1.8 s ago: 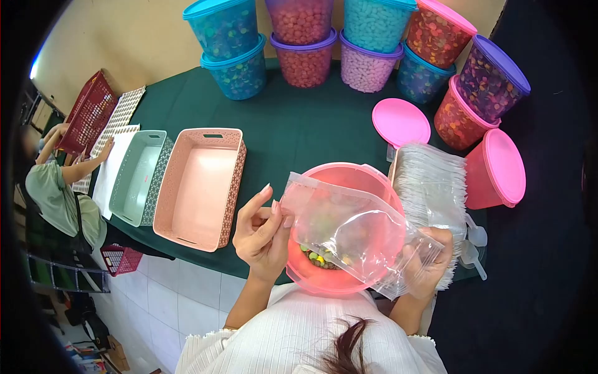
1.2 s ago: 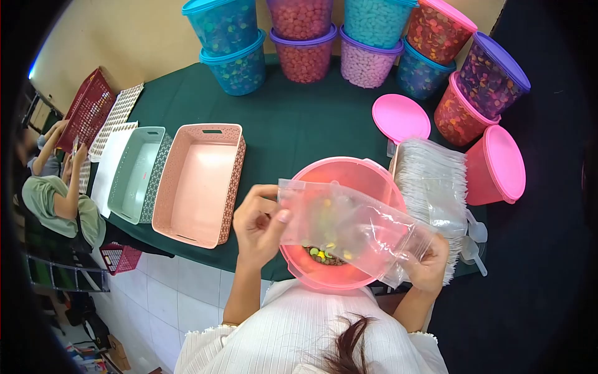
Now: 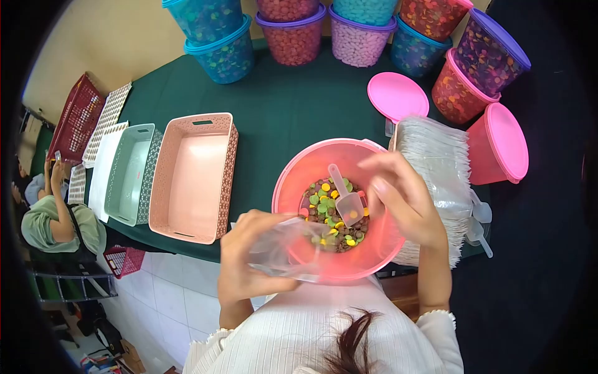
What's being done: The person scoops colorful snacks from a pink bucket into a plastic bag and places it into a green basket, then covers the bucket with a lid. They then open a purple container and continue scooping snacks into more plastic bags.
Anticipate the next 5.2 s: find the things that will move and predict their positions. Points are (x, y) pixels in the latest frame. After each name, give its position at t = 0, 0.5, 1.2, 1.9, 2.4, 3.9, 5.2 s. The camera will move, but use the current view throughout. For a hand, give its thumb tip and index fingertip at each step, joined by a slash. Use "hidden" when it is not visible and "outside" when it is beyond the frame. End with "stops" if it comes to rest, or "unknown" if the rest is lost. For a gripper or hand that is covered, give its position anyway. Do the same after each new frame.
clear plastic zip bag: (285, 249) (270, 257) (276, 256) (276, 257) (176, 258) (217, 260) (195, 276)
translucent plastic scoop: (347, 201) hidden hidden (325, 223) (374, 203) (369, 169) (366, 201)
left hand: (302, 277)/(291, 218) (281, 284)/(275, 227) (286, 287)/(289, 229) (285, 290)/(287, 231) (148, 353)/(94, 232) (199, 315)/(223, 201) (200, 346)/(177, 211)
right hand: (377, 183)/(367, 172) (363, 211)/(362, 198) (338, 192)/(340, 187) (332, 215)/(323, 212) (391, 181)/(378, 179) (353, 187)/(351, 172) (388, 188)/(368, 186)

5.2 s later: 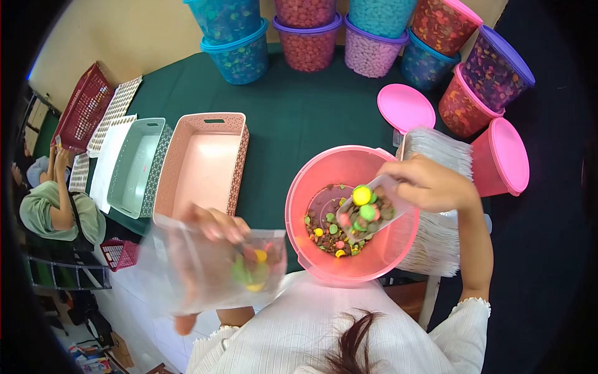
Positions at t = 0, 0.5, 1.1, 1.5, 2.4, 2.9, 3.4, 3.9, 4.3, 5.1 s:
clear plastic zip bag: (217, 266) (352, 210) (353, 212) (352, 212) (410, 221) (393, 257) (398, 266) (384, 279) (317, 279) (246, 289)
translucent plastic scoop: (376, 206) (402, 180) (394, 186) (395, 182) (337, 233) stops
left hand: (213, 340)/(204, 199) (366, 232)/(346, 173) (368, 238)/(335, 165) (364, 240)/(340, 170) (362, 262)/(357, 192) (320, 266)/(313, 226) (339, 275)/(335, 237) (331, 274)/(327, 231) (277, 279)/(304, 249) (207, 279)/(217, 277)
right hand: (400, 192)/(381, 189) (431, 164)/(422, 158) (416, 181)/(419, 169) (427, 171)/(425, 162) (415, 257)/(421, 198) (395, 258)/(387, 220) (397, 269)/(396, 227) (380, 283)/(387, 245) (318, 297)/(346, 262) (245, 297)/(247, 292)

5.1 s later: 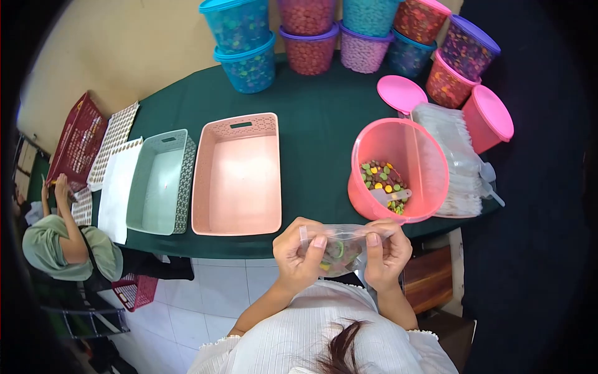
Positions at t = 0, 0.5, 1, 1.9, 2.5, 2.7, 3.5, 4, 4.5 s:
clear plastic zip bag: (342, 249) (345, 225) (311, 212) (139, 189) (165, 189) stops
clear plastic zip bag: hidden hidden hidden hidden hidden hidden (471, 144) (440, 150) (432, 153)
left hand: (322, 235)/(329, 231) (341, 215)/(337, 212) (293, 213)/(291, 198) (119, 195)/(125, 186) (123, 181)/(133, 194) (183, 176)/(186, 199) (364, 180)/(365, 196) (414, 152)/(406, 139) (400, 173)/(401, 167)
right hand: (366, 235)/(364, 232) (355, 209)/(354, 203) (293, 198)/(296, 183) (203, 199)/(202, 184) (283, 213)/(283, 203) (322, 226)/(323, 213) (474, 164)/(479, 159) (479, 175)/(481, 164) (471, 152)/(477, 141)

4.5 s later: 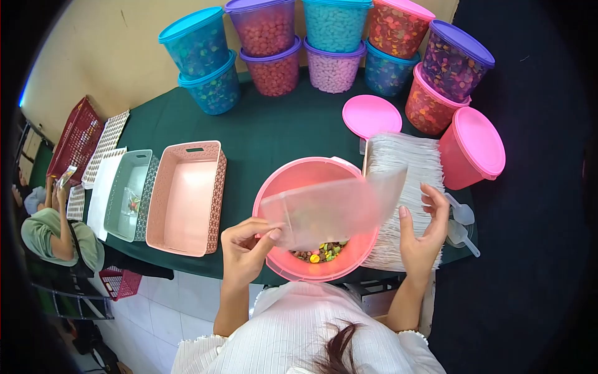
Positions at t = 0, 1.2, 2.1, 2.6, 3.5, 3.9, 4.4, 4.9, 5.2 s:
clear plastic zip bag: (332, 211) (311, 200) (310, 208) (264, 227) (247, 256) (247, 258) (246, 254) stops
translucent plastic scoop: (302, 238) (302, 238) hidden hidden (306, 242) (298, 229) (299, 205) (297, 211) (296, 215)
left hand: (276, 234)/(278, 228) (269, 186)/(255, 158) (241, 201)/(245, 208) (297, 256)/(274, 182) (251, 287)/(256, 235) (253, 288)/(254, 236) (251, 284)/(253, 234) stops
right hand: (399, 213)/(414, 197) (348, 233)/(361, 222) (361, 215)/(365, 192) (294, 213)/(281, 186) (334, 246)/(329, 235) (317, 218)/(311, 214) (308, 201)/(309, 199) (333, 215)/(333, 207) (305, 210)/(299, 206)

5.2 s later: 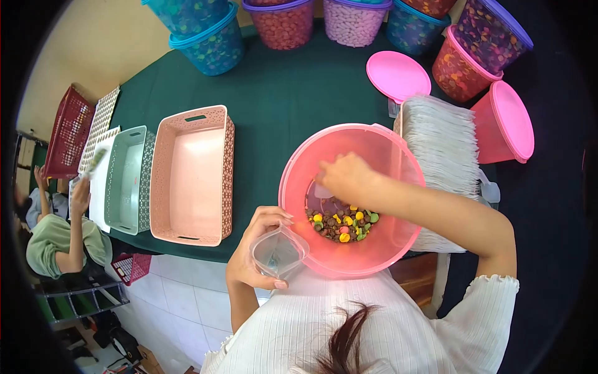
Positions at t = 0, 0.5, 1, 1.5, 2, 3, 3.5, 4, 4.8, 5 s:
clear plastic zip bag: (279, 252) (278, 255) (263, 266) (231, 259) (347, 203) (272, 265) (267, 270) (230, 272) (343, 200) (328, 190)
translucent plastic scoop: (323, 189) (347, 219) (332, 223) (381, 190) (371, 177) (353, 160) (335, 223) (356, 219) (393, 175) (434, 130)
left hand: (288, 288)/(286, 223) (286, 291)/(288, 229) (272, 315)/(264, 223) (183, 293)/(136, 226) (363, 225)/(331, 166) (277, 306)/(270, 235) (270, 314)/(269, 235) (242, 355)/(177, 232) (371, 226)/(347, 159) (354, 228)/(311, 154)
right hand: (339, 186)/(330, 181) (372, 215)/(373, 211) (347, 210)/(354, 214) (408, 162)/(411, 166) (406, 169)/(414, 163) (345, 196)/(345, 186) (343, 205)/(344, 207) (367, 194)/(366, 197) (394, 192)/(395, 177) (459, 150)/(454, 117)

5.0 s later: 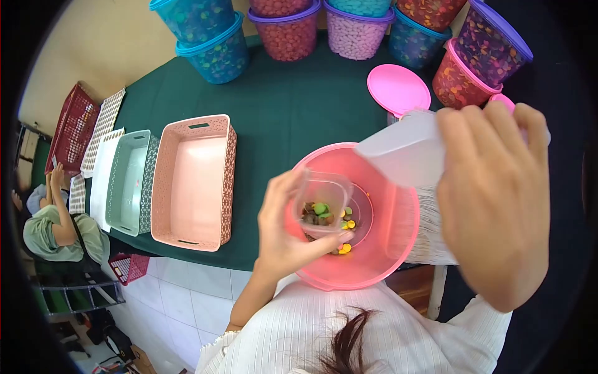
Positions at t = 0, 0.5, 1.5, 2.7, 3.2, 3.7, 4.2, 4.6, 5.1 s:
clear plastic zip bag: (321, 203) (247, 243) (207, 245) (213, 250) (217, 245) (228, 246) (231, 243) (225, 243) (257, 248)
translucent plastic scoop: (420, 150) (319, 177) (354, 156) (431, 111) (409, 142) (375, 161) (350, 175) (308, 224) (316, 203)
open pink bucket: (350, 216) (350, 216) (335, 211) (336, 172) (325, 202) stops
left hand: (345, 239)/(306, 168) (178, 224)/(246, 180) (147, 237)/(178, 186) (151, 240)/(183, 190) (159, 236)/(188, 191) (166, 234)/(211, 189) (174, 231)/(220, 190) (164, 237)/(212, 191) (283, 276)/(247, 219)
right hand: (443, 169)/(440, 137) (321, 199)/(319, 191) (376, 194)/(391, 158) (409, 161)/(416, 143) (411, 162)/(408, 161) (344, 180)/(346, 180) (350, 204)/(347, 195) (323, 212)/(324, 208) (332, 182)/(344, 184)

